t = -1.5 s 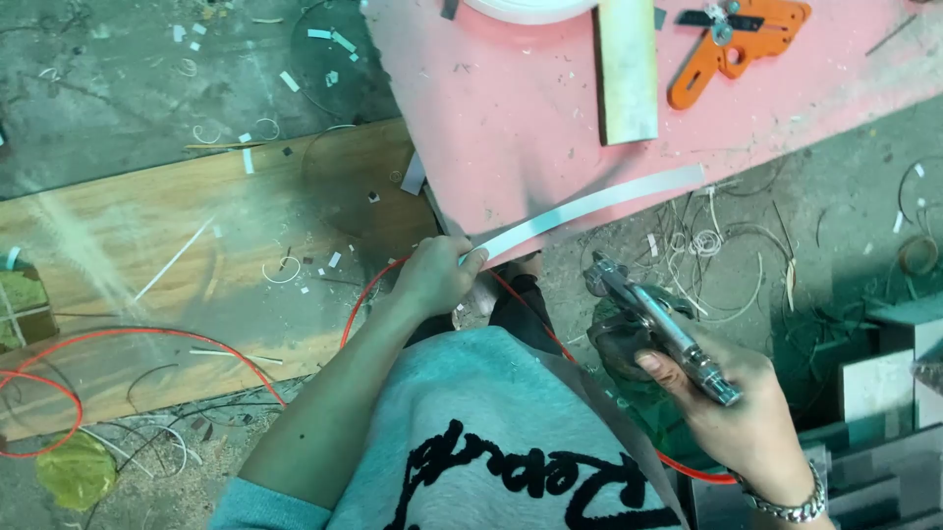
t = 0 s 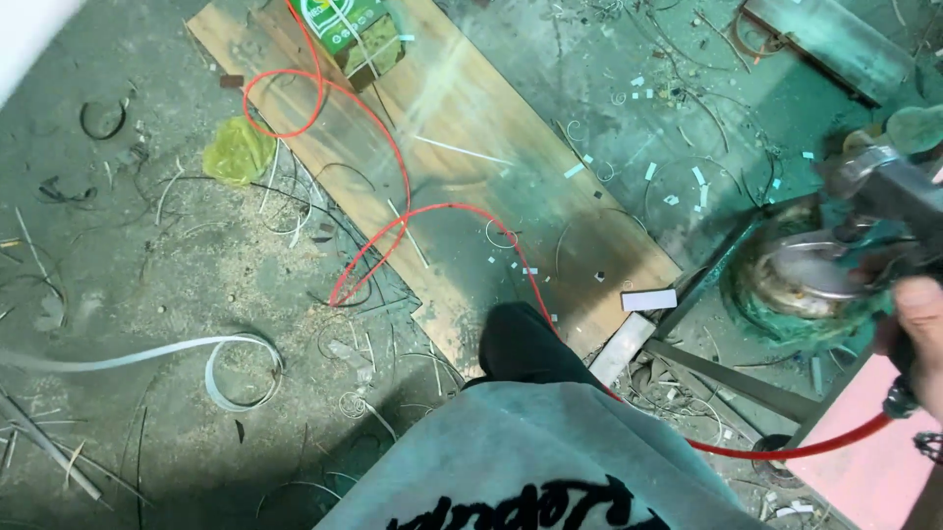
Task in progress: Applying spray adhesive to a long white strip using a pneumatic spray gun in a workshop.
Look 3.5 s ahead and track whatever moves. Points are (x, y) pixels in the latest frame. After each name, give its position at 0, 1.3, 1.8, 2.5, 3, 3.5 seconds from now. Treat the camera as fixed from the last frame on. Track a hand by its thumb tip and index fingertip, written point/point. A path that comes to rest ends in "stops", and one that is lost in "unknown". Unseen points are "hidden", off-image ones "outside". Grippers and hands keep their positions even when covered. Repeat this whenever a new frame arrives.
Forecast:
long white edge-banding strip: (133, 358) outside (512, 141) (516, 163) stops
pneumatic spray gun: (847, 243) (568, 225) (513, 191) (512, 230) (513, 278) (518, 323)
left hand: (28, 265)/(38, 291) outside (476, 129)/(466, 136) (482, 156)/(469, 159) stops
right hand: (901, 283)/(859, 272) (559, 233)/(568, 251) (509, 191)/(511, 200) (503, 228)/(518, 230) (513, 288)/(515, 295) (504, 341)/(503, 343)

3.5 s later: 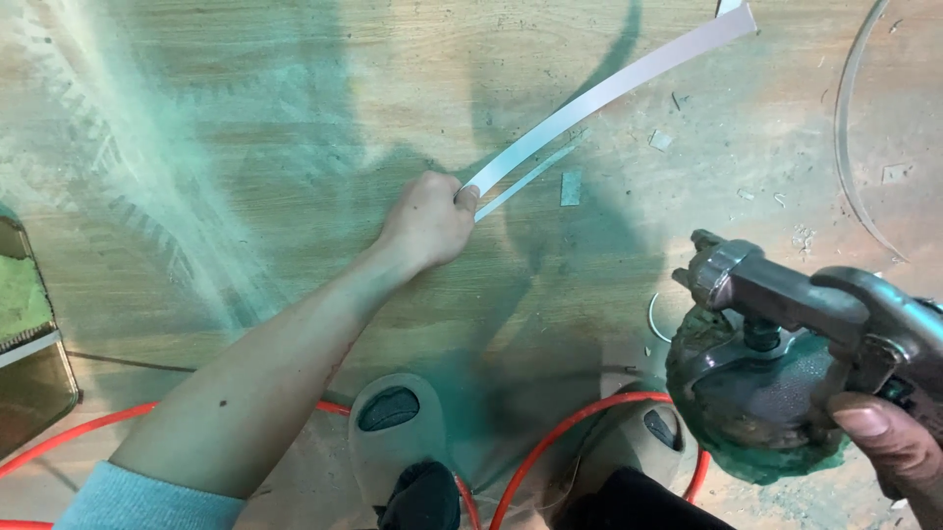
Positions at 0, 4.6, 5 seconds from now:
long white edge-banding strip: (567, 118) (538, 83) hidden
left hand: (473, 187)/(463, 227) (433, 165)/(447, 200) unknown

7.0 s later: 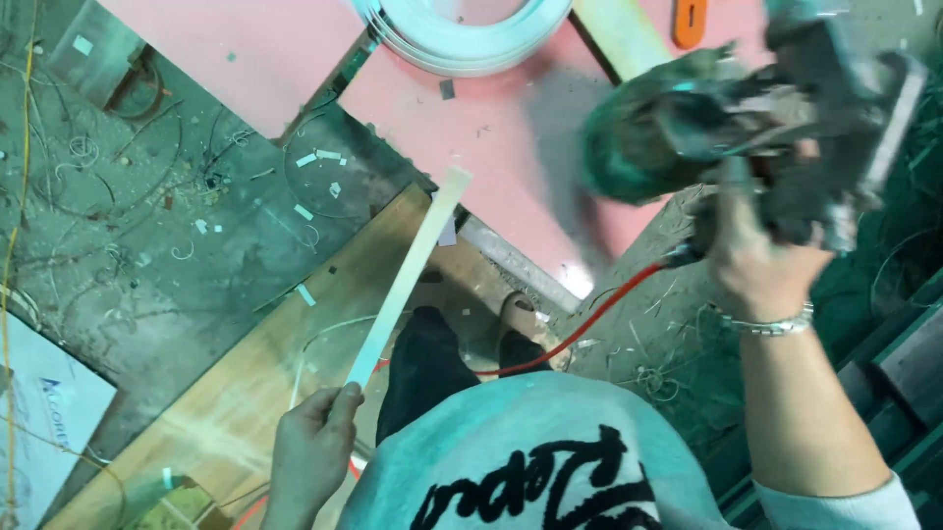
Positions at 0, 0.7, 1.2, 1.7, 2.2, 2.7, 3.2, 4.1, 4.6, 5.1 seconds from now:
long white edge-banding strip: (401, 289) (421, 321) (407, 328) (421, 321) (436, 314) (444, 307) (446, 303) (447, 333) (428, 323) (435, 308)
pneumatic spray gun: (751, 125) outside outside outside outside outside outside (767, 266) (640, 289) (626, 289)
left hand: (353, 385)/(366, 411) (384, 417)/(393, 444) (378, 428)/(382, 447) (385, 414)/(394, 440) (397, 406)/(405, 430) (403, 398)/(412, 424) (405, 394)/(414, 416) (404, 423)/(414, 448) (360, 386)/(357, 416) (380, 364)/(381, 379)
right hand: (737, 160)/(771, 133) outside outside unknown

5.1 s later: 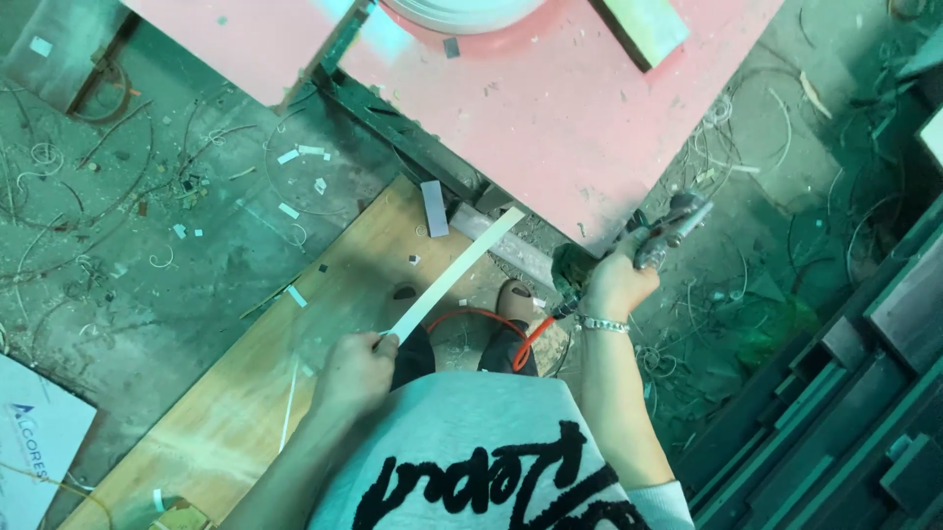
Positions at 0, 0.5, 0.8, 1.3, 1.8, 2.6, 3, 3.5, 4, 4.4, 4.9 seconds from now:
long white edge-banding strip: (446, 280) (463, 269) (476, 267) (482, 262) (492, 248) (461, 282) (442, 293) (494, 253) (488, 246) (482, 243) (441, 214)
pneumatic spray gun: (637, 247) (653, 235) (654, 235) (667, 232) (656, 236) (712, 311) (679, 376) (692, 275) (633, 243) (632, 252) (639, 256)
left hand: (394, 339)/(396, 357) (425, 323)/(431, 340) (440, 317)/(446, 335) (444, 312)/(449, 339) (464, 275)/(471, 297) (418, 342)/(412, 366) (379, 381)/(381, 399) (467, 291)/(473, 289) (456, 282)/(464, 291) (450, 277)/(459, 284) (413, 250)/(426, 263)
right hand: (629, 233)/(621, 237) (653, 211)/(630, 230) (650, 223)/(629, 240) (650, 225)/(646, 235) (650, 224)/(630, 241) (706, 330)/(694, 330) (698, 392)/(663, 419) (684, 265)/(691, 262) (626, 240)/(653, 236) (635, 235)/(642, 245) (646, 240)/(639, 251)

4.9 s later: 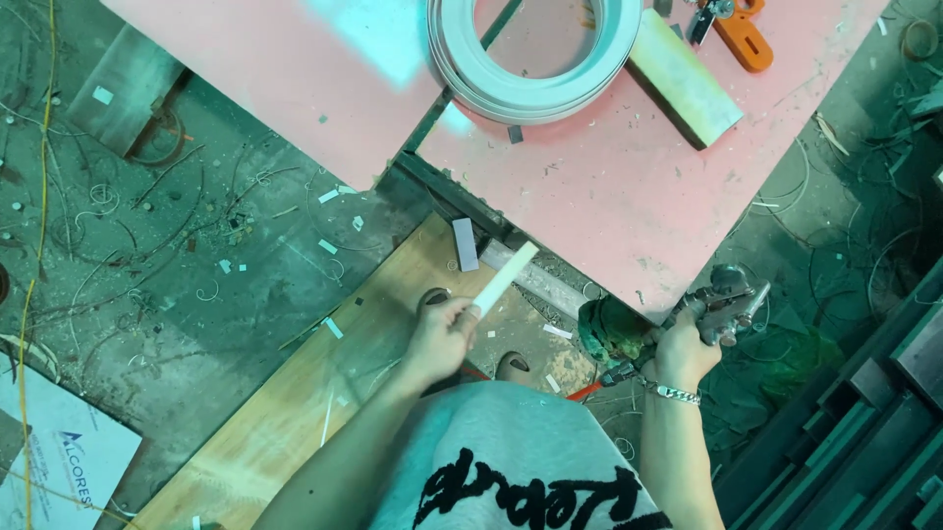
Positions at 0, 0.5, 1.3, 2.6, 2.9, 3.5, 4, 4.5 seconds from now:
long white edge-banding strip: (502, 280) (473, 272) (461, 251) (395, 334) (403, 331) (410, 322) stops
pneumatic spray gun: (685, 318) (688, 314) (661, 311) (691, 374) (663, 397) (660, 399) (655, 408) (652, 419)
left hand: (478, 313)/(489, 324) (440, 304)/(452, 308) (438, 281)/(447, 286) (327, 430)/(318, 464) (332, 428)/(326, 458) (338, 423)/(340, 440) (340, 420)/(341, 443) (339, 423)/(345, 435)
right hand: (692, 304)/(685, 313) (694, 303)/(683, 314) (655, 294)/(659, 303) (722, 420)/(744, 440) (681, 456)/(696, 421) (666, 418)/(688, 434) (657, 432)/(697, 468) (657, 446)/(695, 481)

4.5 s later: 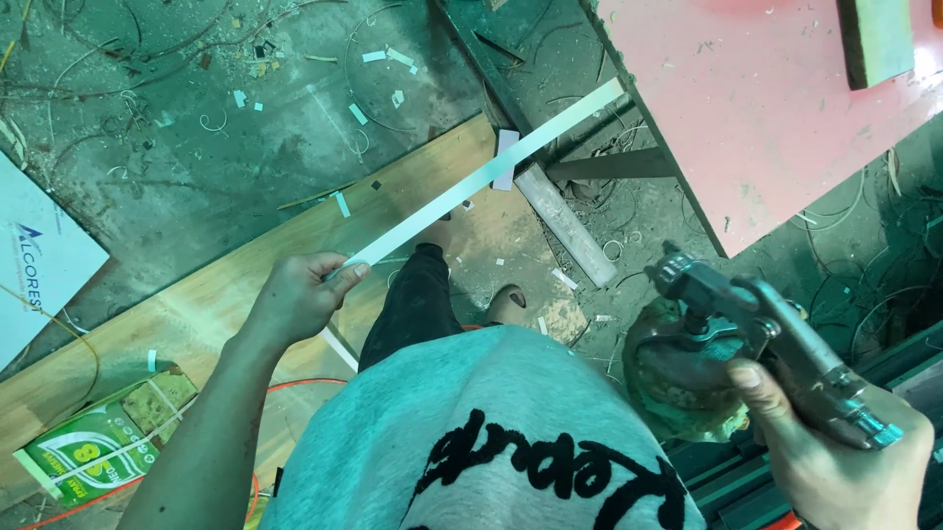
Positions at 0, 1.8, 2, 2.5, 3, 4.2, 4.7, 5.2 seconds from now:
long white edge-banding strip: (469, 185) (449, 196) (445, 204) (446, 200) (444, 207) (400, 246) (391, 251) (383, 259)
pneumatic spray gun: (737, 342) (715, 356) (678, 395) (624, 421) (589, 454) (525, 506) (509, 522) (551, 508)
left hand: (362, 269)/(364, 286) (309, 311)/(313, 331) (307, 322)/(303, 348) (310, 316)/(301, 346) (302, 316)/(310, 332) (259, 366)/(255, 386) (257, 369)/(255, 387) (251, 374)/(263, 380)
right hand: (738, 367)/(764, 412) (790, 404)/(806, 443) (683, 425)/(705, 377) (623, 461)/(666, 411) (594, 475)/(621, 444) outside/(555, 494) outside/(536, 503) (570, 518)/(596, 449)

